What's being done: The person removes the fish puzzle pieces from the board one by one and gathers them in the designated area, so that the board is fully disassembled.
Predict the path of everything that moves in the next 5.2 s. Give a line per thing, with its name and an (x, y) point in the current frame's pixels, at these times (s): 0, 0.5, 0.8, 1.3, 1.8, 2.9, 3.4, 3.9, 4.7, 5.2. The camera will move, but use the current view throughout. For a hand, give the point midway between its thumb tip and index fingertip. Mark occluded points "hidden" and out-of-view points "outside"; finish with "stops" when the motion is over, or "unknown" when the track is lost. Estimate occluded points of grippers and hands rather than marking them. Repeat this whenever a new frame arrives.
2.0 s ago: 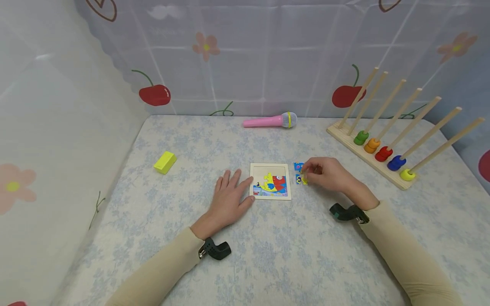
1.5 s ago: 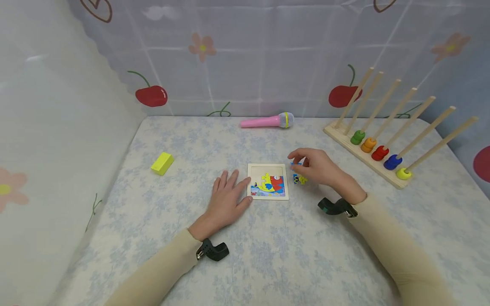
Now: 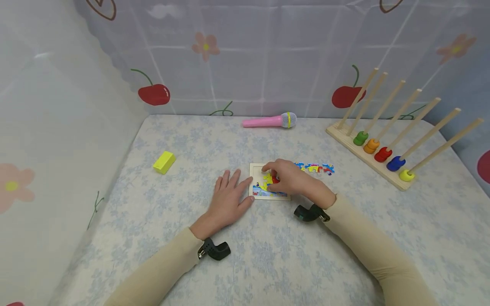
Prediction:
yellow fish-body puzzle piece: (269, 180) (269, 179) (269, 179) (269, 178) (267, 177) (315, 171) (317, 175) (315, 179) stops
right hand: (267, 181) (267, 181) (267, 183) (266, 183) (266, 179) (315, 172) (321, 175) stops

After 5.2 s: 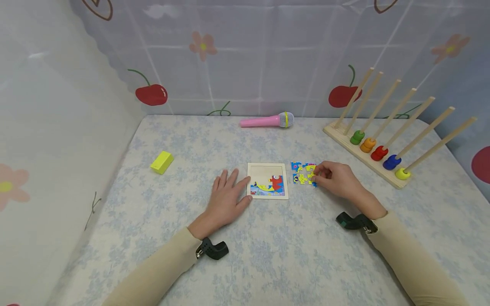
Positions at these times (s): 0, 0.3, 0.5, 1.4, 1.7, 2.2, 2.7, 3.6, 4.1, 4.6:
right hand: (316, 177) (317, 180) (317, 180) (294, 170) (278, 174) (277, 180) (277, 181) (277, 181) (279, 179) (286, 173)

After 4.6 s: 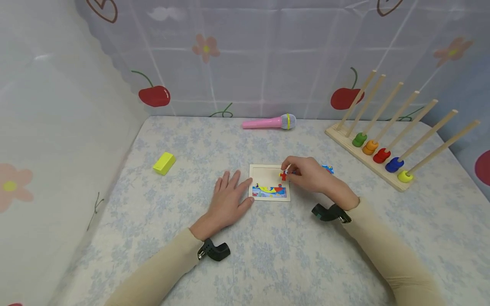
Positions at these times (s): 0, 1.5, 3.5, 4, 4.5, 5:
red fish-tail puzzle piece: (286, 176) (330, 180) stops
right hand: (288, 175) (330, 181) (329, 179) (323, 176) (275, 178) (259, 186)

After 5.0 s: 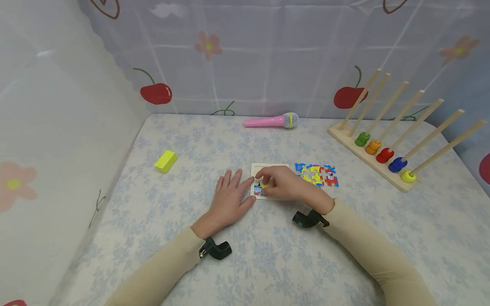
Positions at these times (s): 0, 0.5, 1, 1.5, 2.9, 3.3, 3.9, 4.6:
blue corner puzzle piece with pink detail: (258, 190) (258, 190) (258, 189) (259, 189) (273, 179) (303, 182) (304, 191) (303, 192)
right hand: (261, 185) (259, 188) (258, 188) (260, 190) (273, 181) (305, 184) (306, 192) (305, 192)

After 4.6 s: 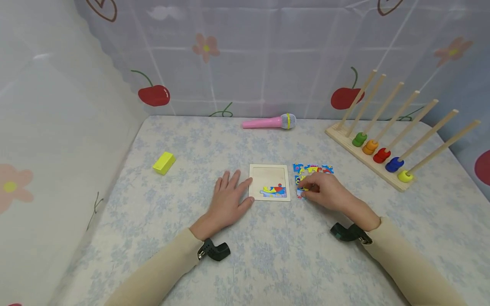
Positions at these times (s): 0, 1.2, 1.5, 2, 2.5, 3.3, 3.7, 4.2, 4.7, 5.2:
blue and yellow edge puzzle piece: (269, 192) (269, 192) (269, 192) (269, 192) (269, 192) (268, 191) (268, 191) (268, 191) (268, 190) (288, 178)
right hand: (303, 192) (302, 197) (302, 195) (303, 190) (276, 184) (268, 193) (269, 193) (269, 193) (270, 191) (290, 178)

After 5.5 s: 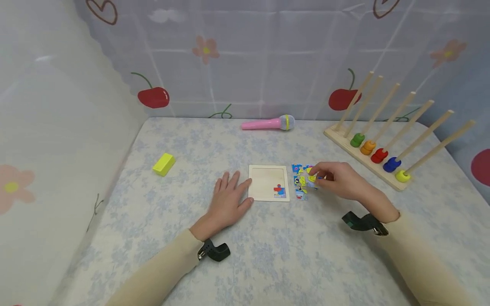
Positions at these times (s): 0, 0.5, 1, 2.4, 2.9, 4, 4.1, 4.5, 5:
blue and yellow edge puzzle piece: (313, 178) (319, 193) (316, 194) (314, 195) (314, 194) hidden hidden hidden hidden
right hand: (315, 180) (320, 193) (318, 193) (317, 194) (317, 194) (289, 186) (284, 187) (280, 190) (279, 194)

